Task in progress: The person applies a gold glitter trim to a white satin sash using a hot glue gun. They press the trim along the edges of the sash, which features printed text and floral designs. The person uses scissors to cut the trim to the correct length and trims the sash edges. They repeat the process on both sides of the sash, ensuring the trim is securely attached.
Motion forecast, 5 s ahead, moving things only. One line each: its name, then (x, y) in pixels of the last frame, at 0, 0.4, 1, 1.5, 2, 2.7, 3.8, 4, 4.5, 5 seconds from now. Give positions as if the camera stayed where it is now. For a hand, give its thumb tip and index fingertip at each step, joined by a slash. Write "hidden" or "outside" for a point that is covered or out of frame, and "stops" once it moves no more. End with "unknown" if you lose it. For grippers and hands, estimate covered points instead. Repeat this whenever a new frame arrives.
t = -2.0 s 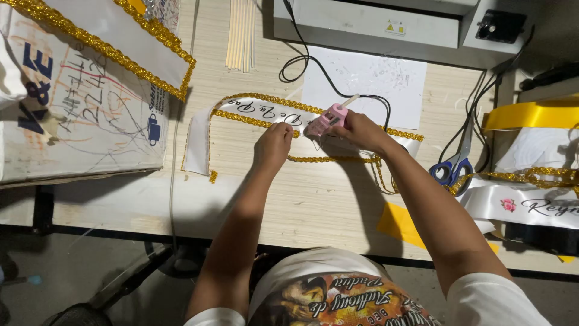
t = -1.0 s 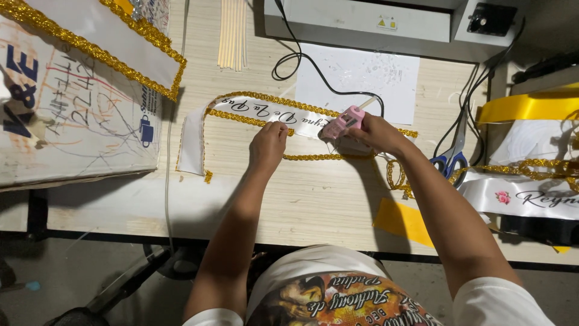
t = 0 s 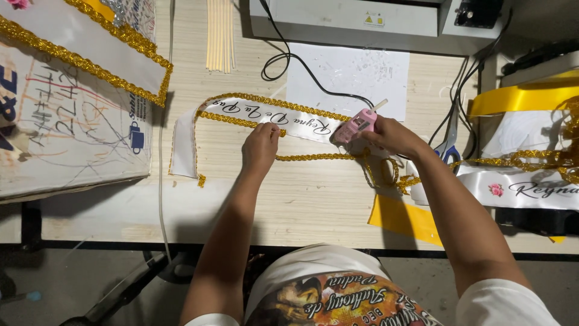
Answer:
pink hot glue gun: (357, 126) (362, 127) (438, 86) (427, 86) stops
white satin sash with printed text: (260, 113) (260, 114) (270, 117) (267, 115) (270, 116) (272, 118) stops
gold glitter trim strand: (320, 157) (320, 157) (326, 158) (324, 159) (338, 164) (329, 149) stops
left hand: (278, 131)/(275, 130) (278, 131)/(275, 130) (278, 137)/(275, 133) (279, 144)/(273, 134) (280, 140)/(279, 133) (282, 151)/(288, 135) (291, 153)/(292, 135) (287, 148)/(285, 135) (281, 143)/(279, 136) (285, 141)/(279, 133)
right hand: (361, 134)/(367, 131) (367, 136)/(372, 132) (428, 96)/(431, 90) (443, 131)/(439, 133) (292, 149)/(293, 150) (345, 152)/(345, 151) (344, 147)/(350, 147) (343, 148)/(351, 148) (343, 155)/(341, 144) (337, 159)/(333, 143)

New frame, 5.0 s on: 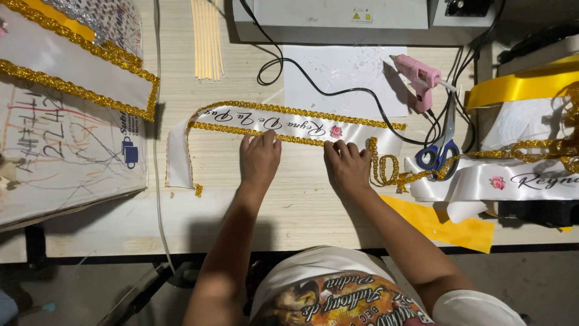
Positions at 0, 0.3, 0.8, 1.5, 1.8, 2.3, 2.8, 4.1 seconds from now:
left hand: (279, 142)/(273, 134) (273, 140)/(266, 130) (296, 159)/(297, 147) (294, 159)/(297, 146) (295, 157)/(298, 144) (294, 153)/(295, 142) (294, 142)/(293, 136) (261, 142)/(263, 136)
right hand: (333, 157)/(328, 141) (336, 158)/(327, 142) (333, 156)/(330, 143) (308, 163)/(307, 144) (318, 166)/(316, 146) (335, 163)/(333, 146) (326, 154)/(328, 156) (336, 162)/(336, 153)

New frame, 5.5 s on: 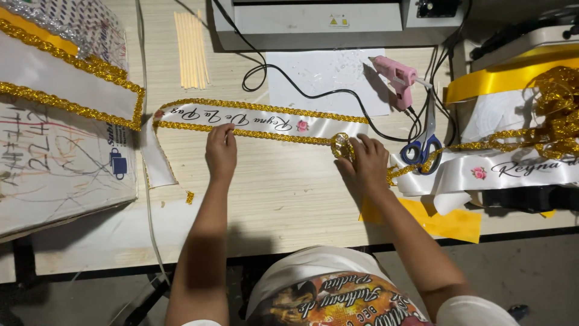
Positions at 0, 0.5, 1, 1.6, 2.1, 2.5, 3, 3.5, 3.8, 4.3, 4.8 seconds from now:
pink hot glue gun: (398, 77) (398, 77) (398, 77) (398, 77) (398, 77) (398, 77) (398, 77) (398, 77) (398, 77) (398, 71) (415, 61)
white satin sash with printed text: (240, 120) (226, 113) stops
gold glitter trim strand: (318, 141) (323, 140) (327, 147) (327, 150) (330, 149) (331, 147) (331, 143) (320, 147) (319, 169) (320, 171) (321, 164)
left hand: (230, 131)/(232, 127) (211, 118)/(209, 113) (283, 139)/(284, 134) (293, 147)/(294, 141) (291, 148)/(294, 140) (291, 148)/(295, 140) (281, 132)/(280, 129) (323, 138)/(313, 144) (296, 146)/(297, 139) (296, 150)/(283, 148) (286, 136)/(275, 138)
right hand: (342, 160)/(352, 139) (351, 158)/(361, 149) (383, 154)/(377, 148) (345, 151)/(342, 147) (353, 151)/(350, 153) (365, 157)/(366, 153) (366, 150)/(366, 155) (324, 168)/(323, 165) (360, 134)/(365, 132) (394, 86)/(403, 83) (406, 81)/(415, 73)

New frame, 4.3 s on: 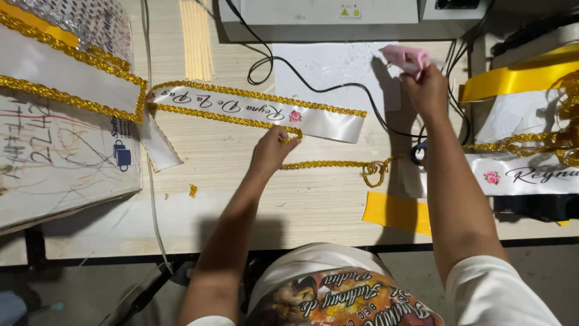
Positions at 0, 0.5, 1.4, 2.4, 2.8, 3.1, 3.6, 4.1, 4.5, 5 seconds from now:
pink hot glue gun: (409, 61) (427, 50) (331, 114) (316, 114) (321, 113) (332, 114) (350, 117) (366, 118) (374, 119) (376, 123)
gold glitter trim strand: (324, 164) (325, 158) (321, 153) stops
left hand: (300, 142)/(286, 140) (290, 128)/(278, 130) (282, 120)/(275, 116) (277, 122)/(277, 119) stops
right hand: (404, 76)/(414, 73) (417, 71)/(427, 62) (338, 126)/(337, 119) (321, 125)/(327, 117) (327, 125)/(333, 118) (338, 126)/(343, 122) (356, 128)/(359, 120) (370, 129)/(375, 124) (379, 130)/(384, 127) (383, 134)/(385, 124)

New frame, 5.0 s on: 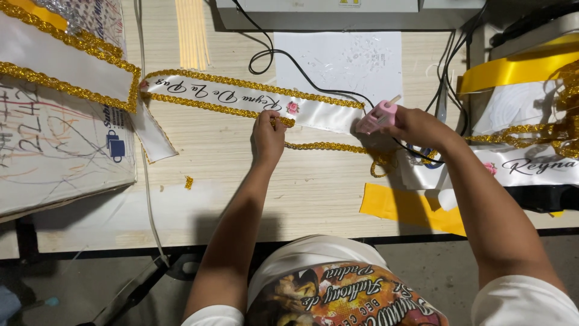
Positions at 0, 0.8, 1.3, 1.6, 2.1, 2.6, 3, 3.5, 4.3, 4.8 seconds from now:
pink hot glue gun: (379, 119) (417, 67) stops
gold glitter trim strand: (323, 146) (329, 148) (317, 154) (316, 138) (333, 136) (332, 131) stops
left hand: (279, 119)/(278, 115) (287, 120)/(284, 117) (301, 131)/(299, 130) (291, 133)/(297, 133) (294, 137)/(297, 124) (293, 138)/(296, 124) (292, 137)/(293, 125) (303, 142)/(303, 122) stops
right hand: (385, 131)/(388, 120) (408, 82)/(412, 80) (320, 133)/(319, 133) (308, 136)/(311, 134) (356, 145)/(356, 146) (363, 133)/(365, 138) (359, 133)/(366, 137) (359, 133)/(367, 135) (313, 145)/(316, 134) (323, 144)/(325, 132)

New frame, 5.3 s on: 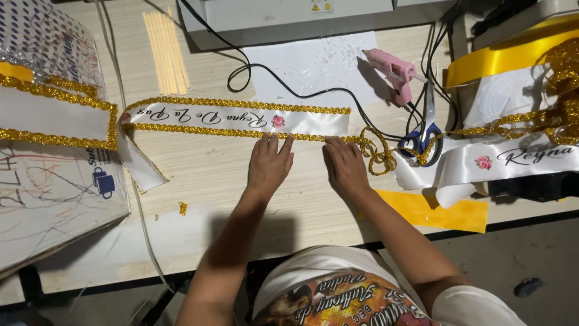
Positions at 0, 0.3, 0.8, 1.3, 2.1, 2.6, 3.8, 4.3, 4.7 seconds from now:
white satin sash with printed text: (215, 118) (217, 117) (216, 117) (213, 117) (216, 117) (215, 116) (216, 117) (234, 119) (234, 121)
gold glitter trim strand: (318, 138) (319, 138) (319, 138) (318, 137) (321, 138) (320, 138) (323, 138) (337, 129) (330, 132)
left hand: (292, 153)/(289, 134) (292, 153)/(290, 134) (292, 152)/(289, 134) (285, 151)/(284, 133) (290, 154)/(287, 134) (293, 153)/(288, 134) (278, 139)/(277, 128) (295, 140)/(295, 124) (270, 142)/(270, 131)
right hand: (330, 156)/(328, 143) (342, 155)/(338, 143) (349, 158)/(347, 147) (343, 154)/(341, 138) (294, 156)/(293, 139) (314, 154)/(315, 142) (359, 139)/(366, 139) (326, 145)/(320, 150) (329, 127)/(321, 132)

